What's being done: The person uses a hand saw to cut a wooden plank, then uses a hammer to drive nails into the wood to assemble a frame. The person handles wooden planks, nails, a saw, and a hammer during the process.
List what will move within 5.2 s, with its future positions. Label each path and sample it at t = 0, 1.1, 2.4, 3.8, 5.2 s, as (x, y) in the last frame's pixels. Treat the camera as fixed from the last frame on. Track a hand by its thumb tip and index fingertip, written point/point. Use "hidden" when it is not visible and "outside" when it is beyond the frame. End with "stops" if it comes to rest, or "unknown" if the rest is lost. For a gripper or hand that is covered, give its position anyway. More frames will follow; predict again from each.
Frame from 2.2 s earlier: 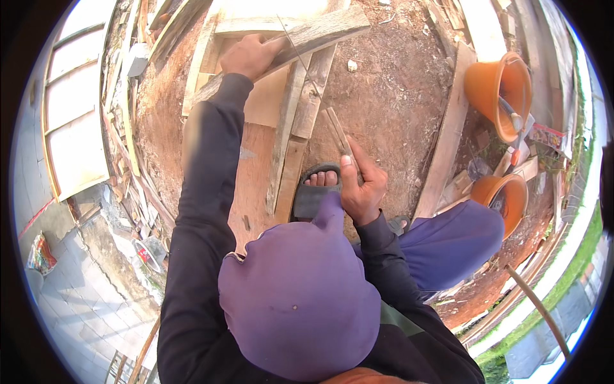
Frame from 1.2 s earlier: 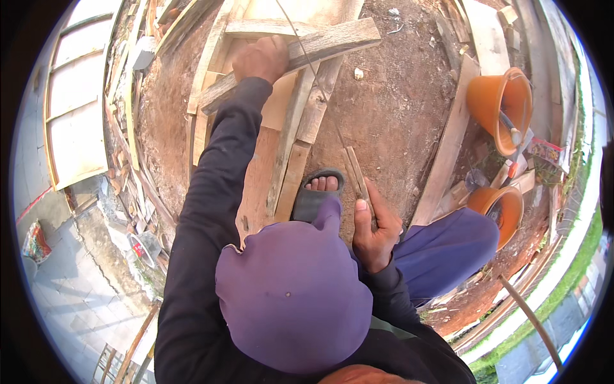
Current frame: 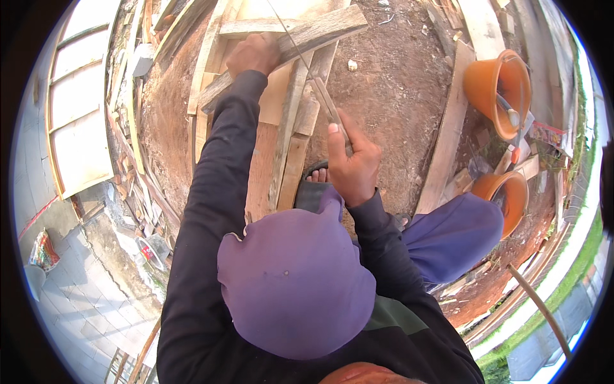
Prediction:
hand saw with wooden handle: (309, 71) (334, 116) (340, 120) (310, 60) (314, 82)
right hand: (331, 128)/(338, 108) (359, 184)/(367, 162) (360, 182)/(368, 159) (332, 114)/(338, 95) (337, 143)/(343, 122)

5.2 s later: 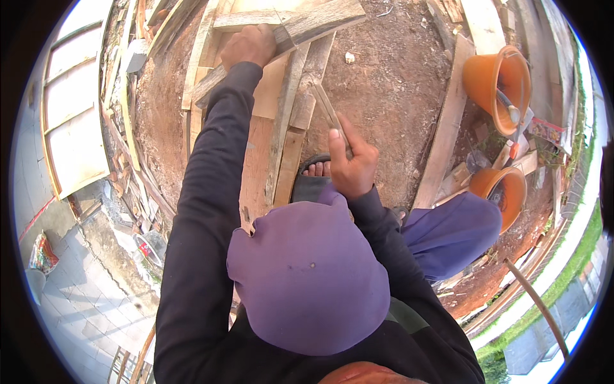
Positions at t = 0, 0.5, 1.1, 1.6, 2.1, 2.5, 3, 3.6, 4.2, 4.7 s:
hand saw with wooden handle: (309, 75) (336, 123) (333, 115) (310, 69) (302, 45) (309, 61) (327, 120) (343, 140) (328, 101) (312, 62)
short weathered wooden plank: (278, 39) (277, 37) (278, 38) (279, 36) (279, 36) (278, 35) (287, 56) (286, 51) (289, 48) (288, 43)
left hand: (260, 25)/(252, 37) (261, 23)/(254, 35) (262, 23)/(254, 36) (262, 22)/(255, 34) (263, 21)/(255, 34) (260, 21)/(252, 34) (270, 35)/(265, 50) (271, 30)/(265, 44) (273, 28)/(268, 42) (274, 24)/(266, 36)
right hand: (333, 137)/(339, 116) (358, 182)/(364, 159) (355, 181)/(362, 157) (335, 125)/(343, 104) (322, 93)/(333, 75) (332, 114)/(336, 100) (343, 184)/(352, 160) (359, 204)/(367, 181) (346, 162)/(353, 145) (335, 138)/(344, 118)

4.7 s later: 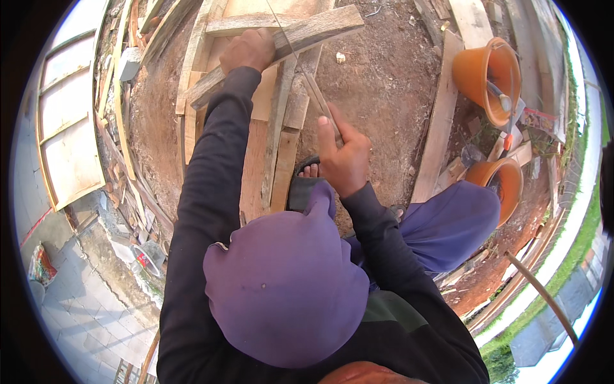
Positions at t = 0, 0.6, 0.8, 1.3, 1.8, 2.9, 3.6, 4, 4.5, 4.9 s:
hand saw with wooden handle: (300, 62) (323, 122) (327, 118) (314, 89) (305, 70) (299, 78) (334, 138) (327, 124) (334, 142) (332, 137)
short weathered wooden plank: (275, 47) (270, 48) (273, 46) (275, 45) (269, 48) (269, 56) (267, 44) stops
left hand: (261, 29)/(253, 41) (255, 32)/(248, 44) (258, 32)/(251, 45) (260, 26)/(250, 39) (258, 31)/(254, 45) (259, 36)/(256, 51) (251, 27)/(246, 43) (249, 29)/(243, 43) (246, 28)/(240, 40) (245, 27)/(237, 40)
right hand: (327, 135)/(335, 116) (345, 186)/(351, 163) (350, 180)/(357, 157) (334, 144)/(342, 123) (338, 135)/(339, 117) (332, 143)/(334, 126) (361, 210)/(366, 185) (351, 190)/(358, 166) (355, 195)/(360, 172) (355, 195)/(360, 171)

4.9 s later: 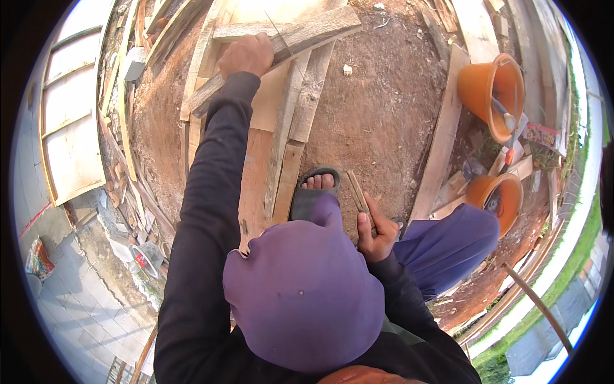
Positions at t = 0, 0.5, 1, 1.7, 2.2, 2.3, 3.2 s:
hand saw with wooden handle: (340, 151) (344, 153) (324, 107) (343, 162) (328, 134) (311, 77) (314, 88)
right hand: (360, 210)/(366, 185) (367, 217)/(373, 193) (341, 165)/(348, 143) (362, 219)/(370, 195) (350, 195)/(356, 172) (333, 146)/(338, 125) (336, 154)/(341, 134)

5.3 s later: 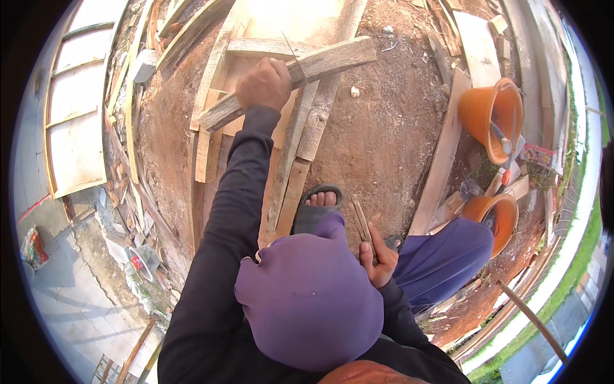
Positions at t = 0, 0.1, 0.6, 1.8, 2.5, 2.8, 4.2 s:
hand saw with wooden handle: (346, 178) (350, 172) (338, 139) (342, 153) (352, 185) (336, 147) (346, 168)
right hand: (362, 234)/(368, 212) (365, 235)/(370, 214) (355, 205)/(363, 183) (356, 213)/(363, 191) (365, 242)/(372, 219) (353, 204)/(360, 183) (364, 228)/(371, 206)

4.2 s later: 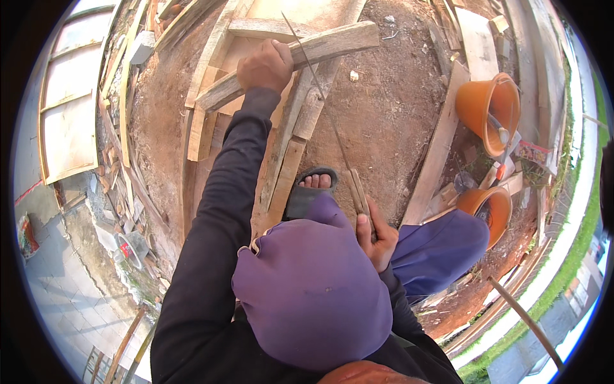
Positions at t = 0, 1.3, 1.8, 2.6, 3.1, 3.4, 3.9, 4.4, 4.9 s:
hand saw with wooden handle: (343, 152) (325, 80) (345, 159) (333, 107) (339, 142) (330, 96) (335, 122) (343, 160) (349, 171)
short weathered wooden plank: (288, 58) (289, 48) (289, 47) (289, 46) stops
left hand: (280, 41)/(276, 53) (277, 60)/(272, 44) stops
right hand: (360, 213)/(368, 192) (342, 135)/(350, 118) (365, 240)/(372, 215) (348, 180)/(357, 159) (352, 201)/(358, 181) (344, 167)/(351, 149) (348, 186)/(357, 164) (353, 220)/(362, 196) (366, 235)/(374, 212)

